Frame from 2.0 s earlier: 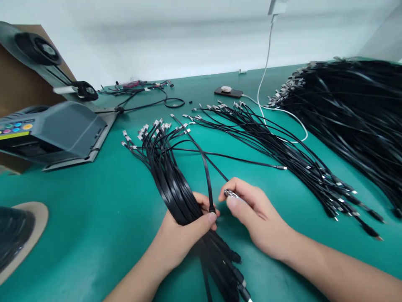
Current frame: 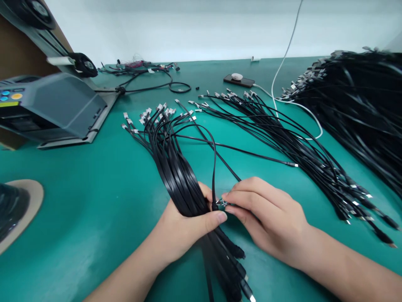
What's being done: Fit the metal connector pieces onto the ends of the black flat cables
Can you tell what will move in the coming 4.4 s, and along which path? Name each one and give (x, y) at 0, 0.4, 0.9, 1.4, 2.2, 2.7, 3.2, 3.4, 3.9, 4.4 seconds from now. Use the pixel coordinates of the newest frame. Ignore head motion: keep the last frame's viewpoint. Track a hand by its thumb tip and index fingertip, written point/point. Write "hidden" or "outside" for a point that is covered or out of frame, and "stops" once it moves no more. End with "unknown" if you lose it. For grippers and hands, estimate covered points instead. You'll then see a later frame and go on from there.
metal nail clipper: (225, 204) (233, 194) (229, 198) (228, 199) (225, 209) (237, 195) (226, 227) (226, 218) (237, 212) (250, 188)
black flat cable: (214, 148) (216, 148) (211, 147) (211, 147) (219, 148) (229, 148) stops
left hand: (227, 212)/(211, 206) (225, 207)/(217, 199) (222, 203)/(218, 195) (222, 203)/(217, 196) (223, 203)/(220, 195) (213, 200)/(214, 183) (217, 198)/(212, 183) (216, 199)/(211, 187) (217, 198)/(215, 185) (222, 201)/(215, 193)
right hand: (232, 208)/(222, 201) (238, 200)/(232, 191) (236, 204)/(228, 196) (232, 204)/(226, 196) (228, 215)/(216, 215) (235, 194)/(230, 194) (230, 228)/(223, 232) (229, 218)/(224, 219) (223, 214)/(226, 220) (232, 182)/(236, 192)

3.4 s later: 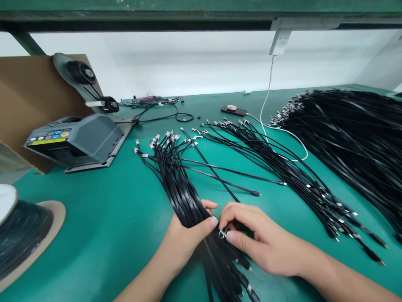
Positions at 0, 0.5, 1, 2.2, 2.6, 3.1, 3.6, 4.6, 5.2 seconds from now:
metal nail clipper: (224, 233) (235, 228) (244, 206) (236, 208) (233, 212) (229, 215) (227, 214) (227, 213) (256, 183)
black flat cable: hidden hidden (217, 175) (218, 159) (210, 168) (206, 172) (211, 174) (212, 173) (215, 191)
left hand: (216, 216)/(212, 206) (217, 215)/(215, 204) (221, 218)/(215, 211) (224, 221)/(214, 217) (225, 225)/(222, 230) (222, 221)/(215, 219) (221, 221)/(215, 218) (222, 221)/(214, 219) (217, 217)/(216, 214)
right hand: (227, 233)/(223, 234) (222, 231)/(226, 236) (228, 201)/(233, 210) (220, 205)/(224, 213) (217, 211)/(220, 219) (236, 221)/(224, 207) (230, 221)/(223, 209) (232, 214)/(223, 210) (254, 187)/(250, 182)

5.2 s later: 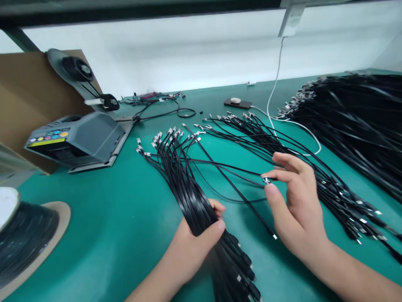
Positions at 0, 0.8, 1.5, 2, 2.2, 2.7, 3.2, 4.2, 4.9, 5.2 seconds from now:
bundle of black flat cables: (197, 211) (194, 208) (192, 208) (191, 206) (188, 206) (186, 203) (196, 210) stops
metal nail clipper: (268, 180) (229, 244) (243, 227) (243, 235) (250, 224) (244, 252) (249, 207) (240, 220) (245, 228) (231, 219)
black flat cable: hidden hidden (213, 208) (215, 214) (224, 208) (215, 224) (232, 153) (219, 157) (221, 201) (219, 194)
left hand: (225, 218)/(223, 213) (221, 213)/(217, 204) (218, 214)/(215, 203) (215, 208)/(216, 208) (212, 203)/(214, 218) (212, 203)/(210, 204) (234, 231)/(226, 217) (227, 225)/(221, 213) (222, 218)/(222, 210) (220, 217)/(220, 205)
right hand: (265, 185)/(261, 180) (234, 242)/(224, 242) (228, 239)/(234, 226) (233, 238)/(240, 247) (234, 229)/(255, 238) (231, 264)/(246, 265) (227, 206)/(231, 216) (242, 223)/(233, 214) (251, 231)/(237, 222) (235, 218)/(233, 223)

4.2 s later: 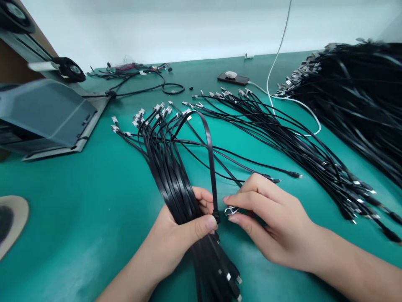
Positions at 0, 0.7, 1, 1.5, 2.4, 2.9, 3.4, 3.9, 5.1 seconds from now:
metal nail clipper: (233, 211) (239, 221) (223, 207) (240, 218) (242, 212) (237, 205) (227, 200) (227, 205) (221, 210)
black flat cable: (208, 136) (212, 191) (210, 181) (232, 166) stops
black flat cable: (227, 171) (227, 171) (225, 167) (239, 174) stops
black flat cable: hidden hidden hidden (215, 215) (207, 186) (210, 169) (208, 172) (204, 172) (203, 177)
left hand: (218, 217)/(211, 203) (212, 209)/(213, 199) (210, 209)/(211, 194) (213, 207)/(212, 190) (215, 211)/(205, 206) (218, 211)/(210, 209) (219, 211)/(208, 209) (221, 217)/(211, 205) (225, 222)/(205, 209)
right hand: (235, 214)/(225, 204) (247, 224)/(230, 216) (227, 207)/(225, 211) (223, 225)/(230, 236) (221, 218)/(223, 219) (230, 205)/(220, 209) (236, 206)/(223, 198) (235, 213)/(226, 203) (234, 222)/(224, 218)

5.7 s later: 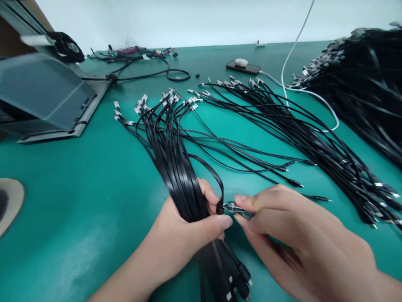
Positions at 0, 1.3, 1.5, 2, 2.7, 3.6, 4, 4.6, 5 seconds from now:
metal nail clipper: (234, 208) (252, 195) (239, 195) (235, 198) (235, 200) (258, 161) (248, 193) (239, 227) (265, 187)
black flat cable: (210, 168) (214, 161) (214, 162) (215, 161) (214, 161) (223, 146) (232, 147) stops
left hand: (238, 225)/(213, 204) (227, 203)/(218, 200) (227, 204)/(220, 204) (226, 206)/(221, 206) (224, 208)/(219, 207) (220, 203)/(220, 199) (222, 212)/(220, 195) (225, 209)/(220, 195) (235, 216)/(219, 206)
right hand: (249, 220)/(246, 230) (256, 202)/(253, 193) (244, 205)/(238, 194) (243, 208)/(233, 200) (243, 205)/(233, 200) (259, 165)/(252, 162) (254, 197)/(238, 202) (226, 237)/(240, 243) (234, 193)/(245, 204)

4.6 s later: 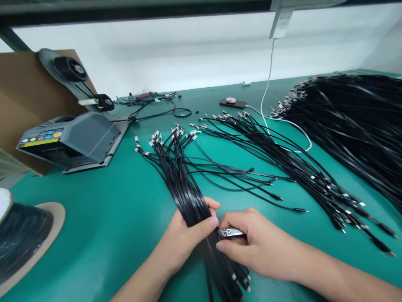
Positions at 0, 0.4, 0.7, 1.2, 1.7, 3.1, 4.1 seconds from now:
metal nail clipper: (231, 233) (243, 198) (240, 201) (231, 211) (230, 214) (231, 206) (227, 219)
black flat cable: hidden (223, 166) (219, 166) (217, 167) (218, 166) (222, 167) (215, 175)
left hand: (217, 216)/(215, 207) (225, 221)/(215, 216) (227, 220)/(217, 224) (222, 220)/(216, 224) (222, 221)/(215, 225) (222, 219)/(218, 221) (226, 226)/(211, 224)
right hand: (221, 241)/(232, 246) (221, 203)/(232, 212) (225, 201)/(225, 209) (236, 215)/(230, 210) (233, 219)/(227, 213) (232, 213)/(229, 211) (231, 223)/(227, 217)

